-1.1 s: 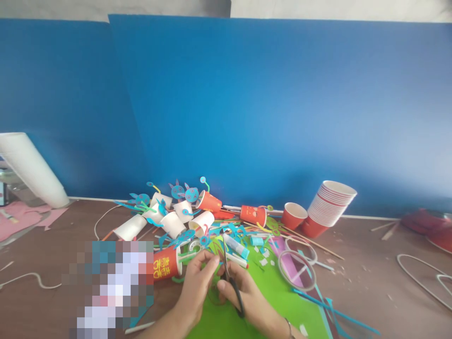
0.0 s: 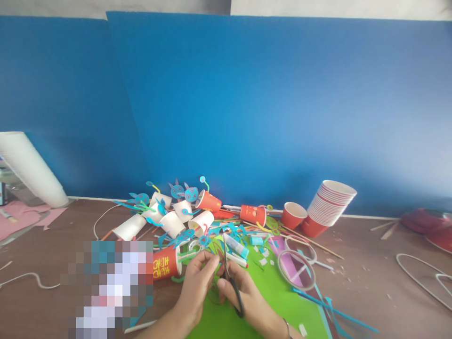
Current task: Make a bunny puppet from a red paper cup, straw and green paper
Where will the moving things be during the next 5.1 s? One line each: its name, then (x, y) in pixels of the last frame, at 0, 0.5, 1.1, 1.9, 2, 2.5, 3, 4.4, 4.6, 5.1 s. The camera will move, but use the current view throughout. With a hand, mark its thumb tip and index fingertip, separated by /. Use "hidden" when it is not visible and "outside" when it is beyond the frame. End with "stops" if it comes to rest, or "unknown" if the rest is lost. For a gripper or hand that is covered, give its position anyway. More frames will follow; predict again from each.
black-handled scissors: (228, 275) (228, 274) (228, 273) (227, 274) (227, 274) (227, 274) (228, 273) (229, 272) (229, 272) (236, 263)
small green paper cutout: (216, 246) (215, 245) (213, 245) (214, 248) (214, 248) (214, 249) (213, 249) (215, 254) (215, 254) (225, 269)
left hand: (220, 256)/(218, 268) (217, 254)/(213, 267) (218, 253)/(212, 265) (217, 254)/(212, 266) (217, 253)/(212, 267) (219, 255)/(213, 268) (217, 254)/(212, 265) (219, 256)/(210, 268) (218, 256)/(207, 268) (230, 282)/(225, 285)
right hand: (219, 283)/(219, 281) (218, 280)/(221, 284) (219, 280)/(223, 284) (217, 283)/(222, 286) (218, 283)/(222, 286) (217, 282)/(221, 286) (217, 282)/(222, 286) (218, 281)/(224, 284) (217, 283)/(224, 285) (223, 267)/(228, 270)

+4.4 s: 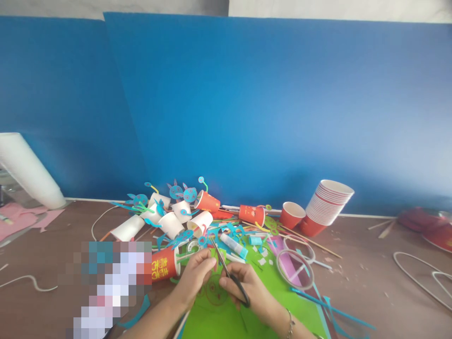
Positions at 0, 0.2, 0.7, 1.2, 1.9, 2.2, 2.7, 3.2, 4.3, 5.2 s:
black-handled scissors: (228, 273) (228, 273) (236, 264) (236, 262) (226, 276) stops
small green paper cutout: (215, 254) (215, 255) (225, 269) (225, 261) (215, 252) stops
left hand: (218, 257)/(209, 268) (218, 256)/(207, 269) (230, 282)/(225, 286) (227, 265)/(224, 269) (220, 255)/(220, 258) (221, 257)/(218, 262) stops
right hand: (218, 281)/(224, 285) (216, 284)/(224, 285) (223, 268)/(228, 271) (223, 264)/(229, 268) (215, 287)/(220, 286) (215, 288)/(220, 287) (215, 288)/(220, 287) (214, 287)/(222, 289) stops

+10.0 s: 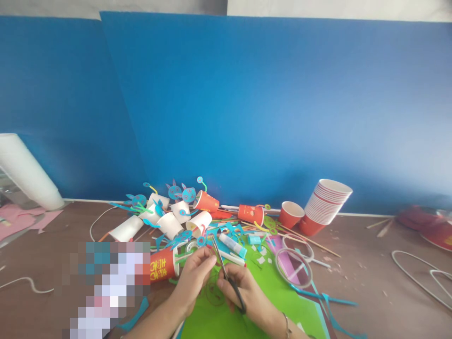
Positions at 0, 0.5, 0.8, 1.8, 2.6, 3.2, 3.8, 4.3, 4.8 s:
black-handled scissors: (226, 274) (226, 274) (227, 273) (229, 273) (232, 265) (234, 260) (236, 261) (238, 280) (229, 338)
small green paper cutout: (215, 253) (214, 253) (214, 253) (215, 256) (223, 263) hidden hidden hidden hidden
green paper piece with red drawings: hidden hidden hidden hidden hidden hidden (205, 295) (205, 295) (206, 285)
large green paper sheet: (268, 295) (268, 295) (268, 295) (268, 295) (268, 295) (268, 295) (268, 295) (268, 295) (254, 316)
left hand: (218, 255)/(211, 265) (218, 254)/(208, 263) (219, 254)/(209, 264) (216, 253)/(209, 262) (226, 261)/(218, 269) (200, 263)/(199, 255) (191, 301)/(205, 284) (201, 312)/(206, 306) (203, 302)/(201, 310)
right hand: (212, 284)/(222, 288) (214, 283)/(223, 287) (214, 282)/(223, 287) (216, 284)/(226, 287) (217, 270)/(226, 277) (221, 262)/(226, 268) (224, 263)/(229, 268) (228, 276)/(228, 289) outside

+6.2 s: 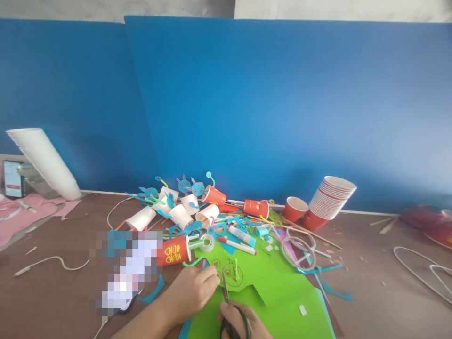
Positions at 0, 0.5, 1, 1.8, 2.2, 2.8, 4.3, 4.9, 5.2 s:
black-handled scissors: (228, 302) (227, 297) (226, 293) (227, 294) (227, 291) (228, 288) (238, 258) (231, 250) (231, 247)
large green paper sheet: (260, 295) (259, 294) (259, 294) (259, 294) (259, 294) (259, 294) (253, 274) stops
left hand: (215, 286)/(213, 291) (216, 283)/(212, 291) (217, 286)/(213, 293) (216, 284)/(213, 290) (216, 285)/(217, 285) (216, 284)/(218, 286) (203, 288)/(210, 292) (204, 293)/(209, 293) (204, 294)/(210, 293)
right hand: (216, 297)/(215, 317) (214, 293)/(213, 310) (216, 284)/(210, 307) (216, 287)/(219, 309) (217, 284)/(216, 301) (220, 278)/(219, 307) (238, 260)/(243, 268) (234, 257)/(239, 263) (236, 257)/(242, 256)

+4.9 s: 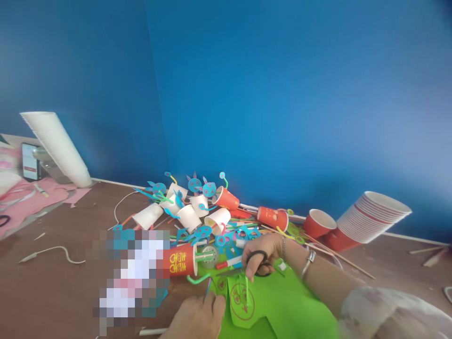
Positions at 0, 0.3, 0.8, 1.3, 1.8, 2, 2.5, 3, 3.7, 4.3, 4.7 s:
black-handled scissors: (244, 266) (244, 263) (239, 262) (239, 264) (243, 264) (253, 261) (268, 259) (247, 281) (252, 285) (257, 284) (261, 274)
green paper piece with red drawings: (220, 285) (221, 287) (222, 290) (223, 290) (229, 284) (233, 278) (248, 269) (238, 251) (240, 257) (243, 262) (244, 274)
large green paper sheet: (277, 309) (275, 305) (275, 310) (277, 313) outside stops
left hand: (209, 308)/(215, 310) (209, 309)/(216, 309) (210, 310)/(215, 314) (209, 312)/(216, 312) (213, 299)/(221, 302) (214, 298)/(226, 279) (242, 273)/(238, 272) (236, 257)/(227, 264) (235, 261)/(227, 268) (240, 266)/(230, 273) (245, 270)/(236, 277)
right hand: (248, 277)/(252, 282) (250, 278)/(256, 275) (251, 275)/(252, 266) (245, 282)/(251, 272) (235, 277)/(234, 267) (243, 274)/(243, 263) (254, 267)/(257, 256) (235, 293)/(239, 290) (240, 295)/(245, 294) (250, 298)/(255, 299) (252, 285)/(253, 285)

